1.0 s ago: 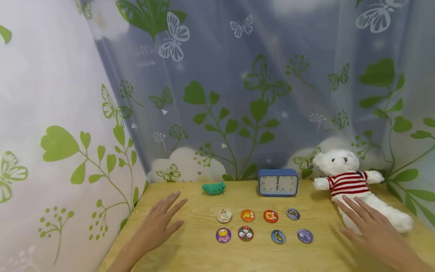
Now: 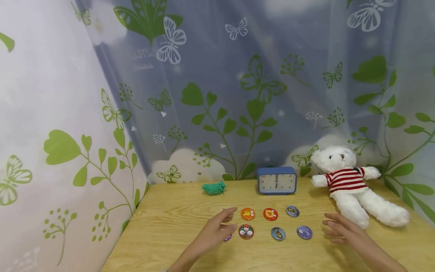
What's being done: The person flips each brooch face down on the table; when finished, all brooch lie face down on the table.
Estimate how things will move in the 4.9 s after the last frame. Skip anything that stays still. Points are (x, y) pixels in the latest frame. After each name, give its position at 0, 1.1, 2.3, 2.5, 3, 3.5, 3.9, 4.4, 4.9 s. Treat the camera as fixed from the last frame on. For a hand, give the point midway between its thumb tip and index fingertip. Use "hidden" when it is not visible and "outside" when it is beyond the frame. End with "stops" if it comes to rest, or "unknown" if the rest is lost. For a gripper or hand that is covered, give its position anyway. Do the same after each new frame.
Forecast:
lavender-blue round brooch: (304, 233) (304, 233) (306, 232) (305, 231) (305, 231) (304, 228) (303, 225) stops
left hand: (236, 211) (291, 225) (292, 221) (293, 224) (297, 226) (298, 221) (296, 220) stops
right hand: (320, 213) (311, 218) (307, 222) (305, 223) (304, 223) (303, 220) stops

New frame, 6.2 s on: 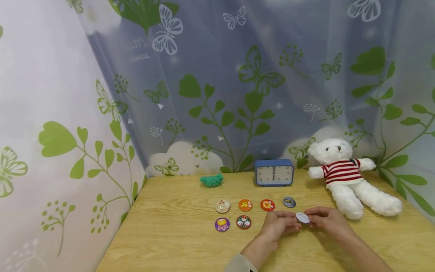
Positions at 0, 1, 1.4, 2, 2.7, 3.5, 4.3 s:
left hand: (293, 212) (291, 215) (292, 215) (292, 215) (292, 214) (290, 208) (282, 195)
right hand: (302, 212) (302, 214) (302, 214) (302, 213) (302, 211) (306, 202) (298, 193)

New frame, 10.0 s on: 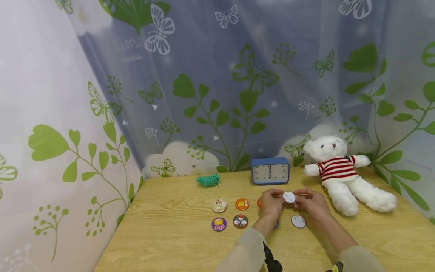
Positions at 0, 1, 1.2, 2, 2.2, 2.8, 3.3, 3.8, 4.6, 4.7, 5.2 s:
left hand: (281, 193) (283, 200) (284, 199) (282, 199) (283, 199) (275, 192) (260, 191) (255, 194) (256, 198) stops
right hand: (290, 192) (293, 198) (293, 198) (294, 193) (295, 193) (284, 189) (274, 191) (271, 194) (269, 196) stops

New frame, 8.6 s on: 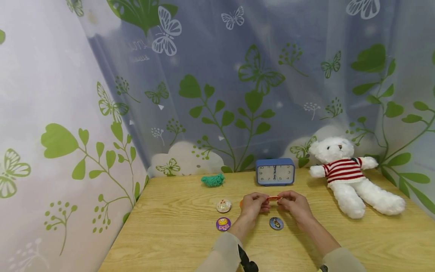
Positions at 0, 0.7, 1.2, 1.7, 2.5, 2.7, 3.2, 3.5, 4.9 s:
left hand: (265, 194) (266, 195) (264, 196) (265, 197) (265, 200) (264, 200) (265, 199) (263, 205) (271, 216)
right hand: (275, 196) (275, 196) (276, 195) (277, 198) (278, 198) (278, 198) (278, 198) (284, 203) (280, 215)

